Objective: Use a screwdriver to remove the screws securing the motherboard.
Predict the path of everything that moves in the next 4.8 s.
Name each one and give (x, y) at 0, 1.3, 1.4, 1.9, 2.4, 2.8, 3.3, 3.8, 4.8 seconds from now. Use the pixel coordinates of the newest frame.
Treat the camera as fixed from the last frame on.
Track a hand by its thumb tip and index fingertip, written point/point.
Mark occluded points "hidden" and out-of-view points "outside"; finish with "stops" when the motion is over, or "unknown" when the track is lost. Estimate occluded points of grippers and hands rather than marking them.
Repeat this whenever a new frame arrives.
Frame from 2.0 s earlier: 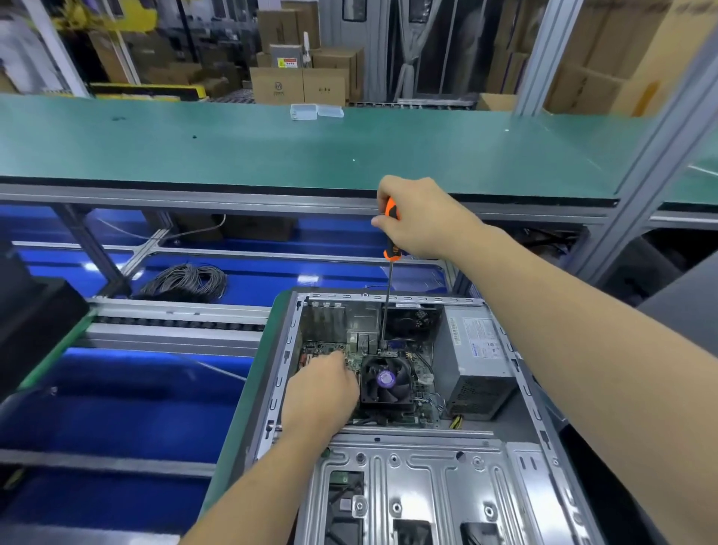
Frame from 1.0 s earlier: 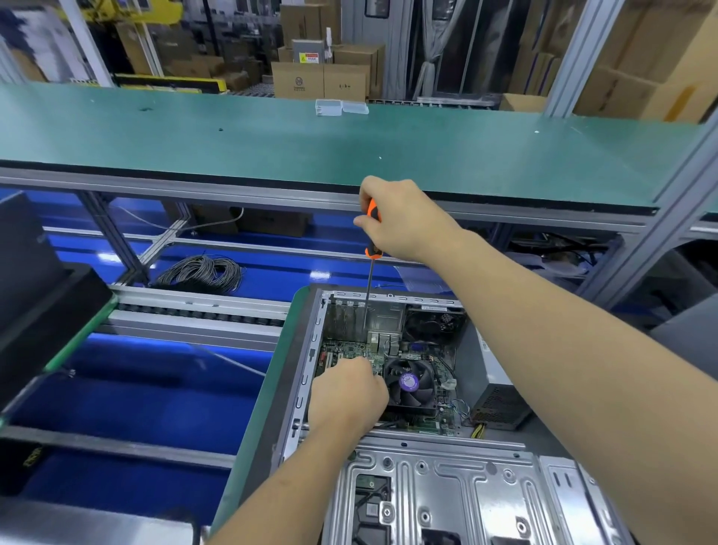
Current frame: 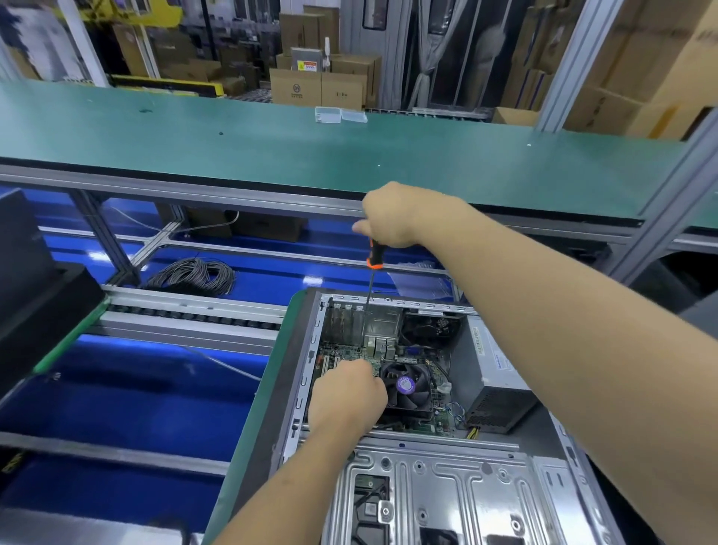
right hand: (355, 228)/(385, 236) (342, 246)/(346, 231) (343, 227)/(377, 230) (371, 244)/(364, 235) (345, 236)/(373, 235) (348, 222)/(376, 225) (373, 242)/(382, 244) (352, 234)/(385, 237) (356, 230)/(380, 232)

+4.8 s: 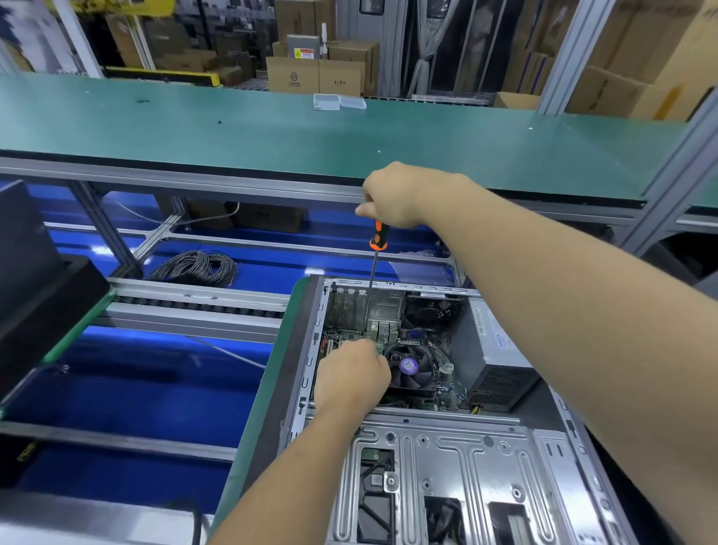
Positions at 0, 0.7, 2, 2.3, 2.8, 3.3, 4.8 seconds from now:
orange and black long screwdriver: (378, 244) (371, 247) (399, 230) (451, 223) (503, 212) (409, 240) (354, 249)
left hand: (371, 352)/(367, 371) (372, 351)/(367, 370) (348, 356)/(371, 359) (347, 340)/(368, 349) (382, 348)/(390, 348) (399, 377)/(375, 402) (389, 375)/(371, 400)
right hand: (357, 213)/(381, 215) (364, 227)/(368, 216) (390, 200)/(404, 197) (452, 181)/(465, 181) (510, 155)/(526, 162) (392, 203)/(408, 186) (337, 212)/(363, 213)

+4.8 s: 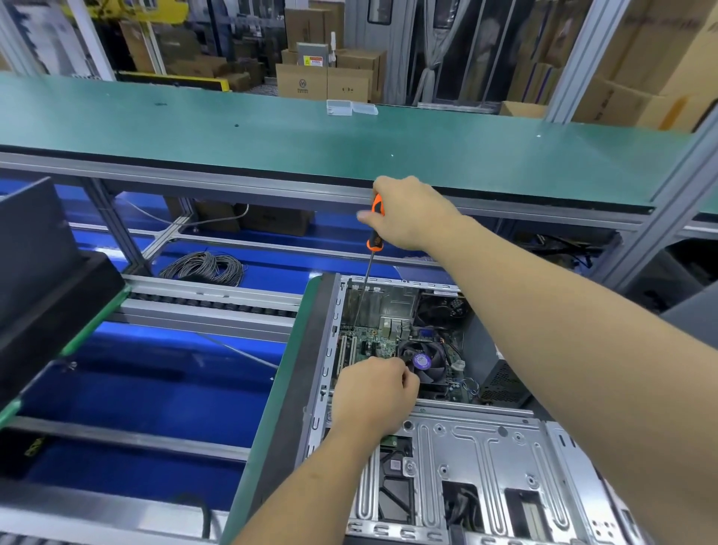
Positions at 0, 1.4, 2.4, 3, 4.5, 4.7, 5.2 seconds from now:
orange and black long screwdriver: (375, 246) (350, 237) (355, 234) (356, 235) (598, 217) (685, 237) outside
left hand: (406, 369)/(388, 393) (405, 368)/(388, 393) (406, 369)/(391, 390) (405, 368)/(390, 389) (379, 347)/(394, 343) (388, 337)/(416, 340) (415, 350)/(429, 342)
right hand: (359, 211)/(384, 212) (336, 223)/(345, 215) (350, 209)/(365, 214) (348, 218)/(365, 215) (545, 179)/(550, 182) (608, 191)/(612, 197) (688, 151)/(687, 160)

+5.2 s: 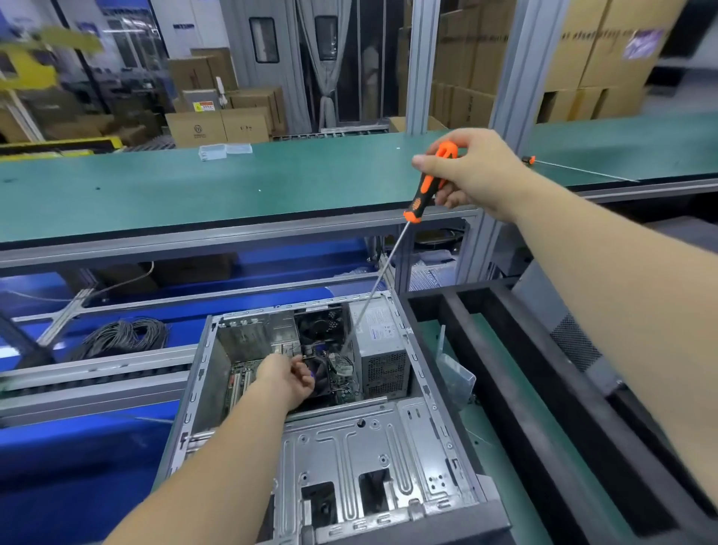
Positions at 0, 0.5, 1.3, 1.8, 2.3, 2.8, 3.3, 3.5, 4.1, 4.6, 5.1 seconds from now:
orange and black long screwdriver: (413, 216) (475, 193) (522, 359) (479, 378) (466, 420) (464, 420) (482, 442) stops
open desktop computer case: (316, 414) (316, 414) (316, 414) (316, 414) (316, 414) (316, 414) (321, 416) (318, 415) (298, 407) (311, 390) (313, 380)
left hand: (294, 369)/(301, 358) (385, 343)/(390, 339) (464, 328)/(474, 343) (464, 329)/(468, 338) (468, 344)/(465, 350) (449, 350)/(447, 346) (338, 390)/(327, 410) (339, 390)/(328, 415) (322, 375)/(294, 398) (318, 366)/(302, 339) (318, 380)/(303, 330)
right hand: (412, 159)/(425, 164) (494, 110)/(483, 145) (511, 304)/(518, 328) (477, 383)/(473, 371) (467, 428)/(457, 400) (467, 424)/(456, 424) (358, 300)/(368, 304) (354, 307)/(366, 299) (396, 316)/(415, 313) (386, 320)/(402, 328) (395, 326)/(417, 338)

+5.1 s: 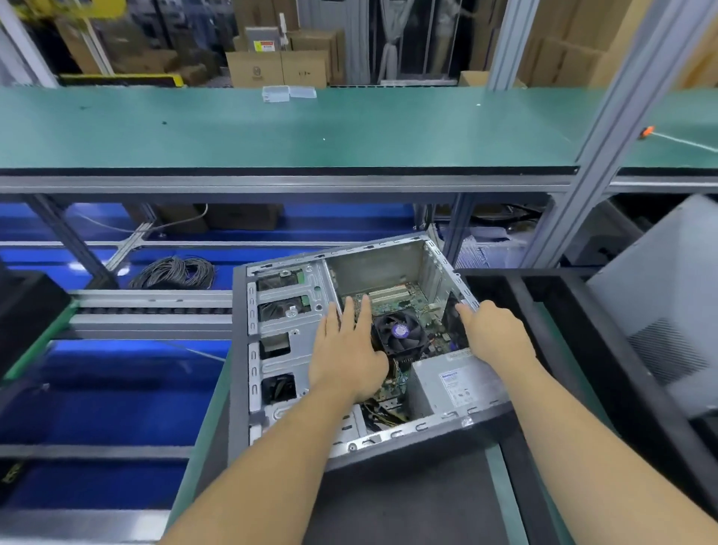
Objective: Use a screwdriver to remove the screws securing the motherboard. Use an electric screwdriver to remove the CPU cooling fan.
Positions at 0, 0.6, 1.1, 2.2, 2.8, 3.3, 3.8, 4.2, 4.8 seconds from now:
blue corded electric screwdriver: hidden hidden hidden hidden hidden hidden outside outside (51, 477)
left hand: (374, 349)/(363, 295) (365, 340)/(339, 299) (378, 353)/(377, 334) (264, 333)/(253, 303) (261, 320)/(260, 299) (227, 411)/(227, 391) outside outside (17, 487)/(29, 467)
right hand: (462, 306)/(483, 322) (463, 282)/(485, 266) (458, 274)/(475, 271) (474, 331)/(500, 359) (468, 322)/(483, 333) (295, 370)/(302, 356) outside outside (51, 515)/(49, 480)

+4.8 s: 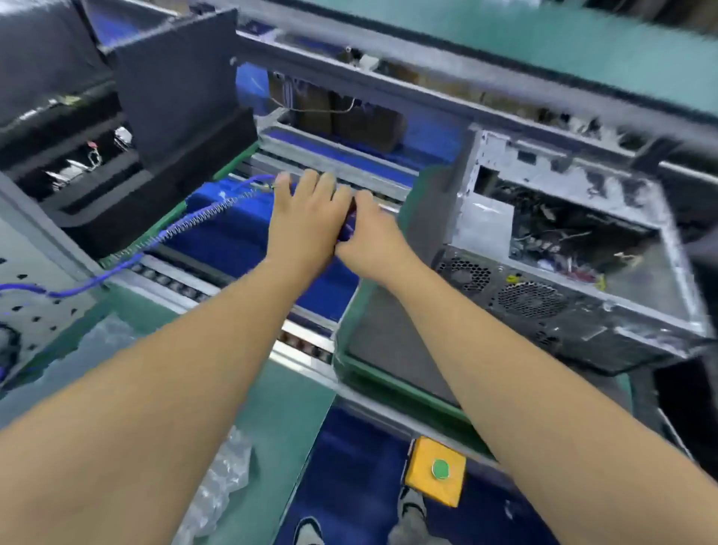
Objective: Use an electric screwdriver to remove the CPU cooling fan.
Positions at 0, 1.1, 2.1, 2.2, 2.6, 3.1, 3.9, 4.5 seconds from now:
blue corded electric screwdriver: (348, 220) (580, 205) (562, 207) (563, 205) (562, 208) (557, 210) (558, 210) (571, 209)
left hand: (324, 218)/(331, 209) (518, 210)/(510, 213) (514, 211)/(505, 222) (514, 210)/(505, 222) (514, 208)/(504, 223) (515, 207)/(505, 222) (512, 206)/(506, 220) (515, 214)/(507, 223)
right hand: (342, 245)/(347, 222) (566, 188)/(574, 184) (581, 169)/(567, 190) (581, 165)/(564, 189) (576, 166)/(558, 196) (568, 173)/(552, 198) (575, 168)/(553, 197) (590, 169)/(570, 193)

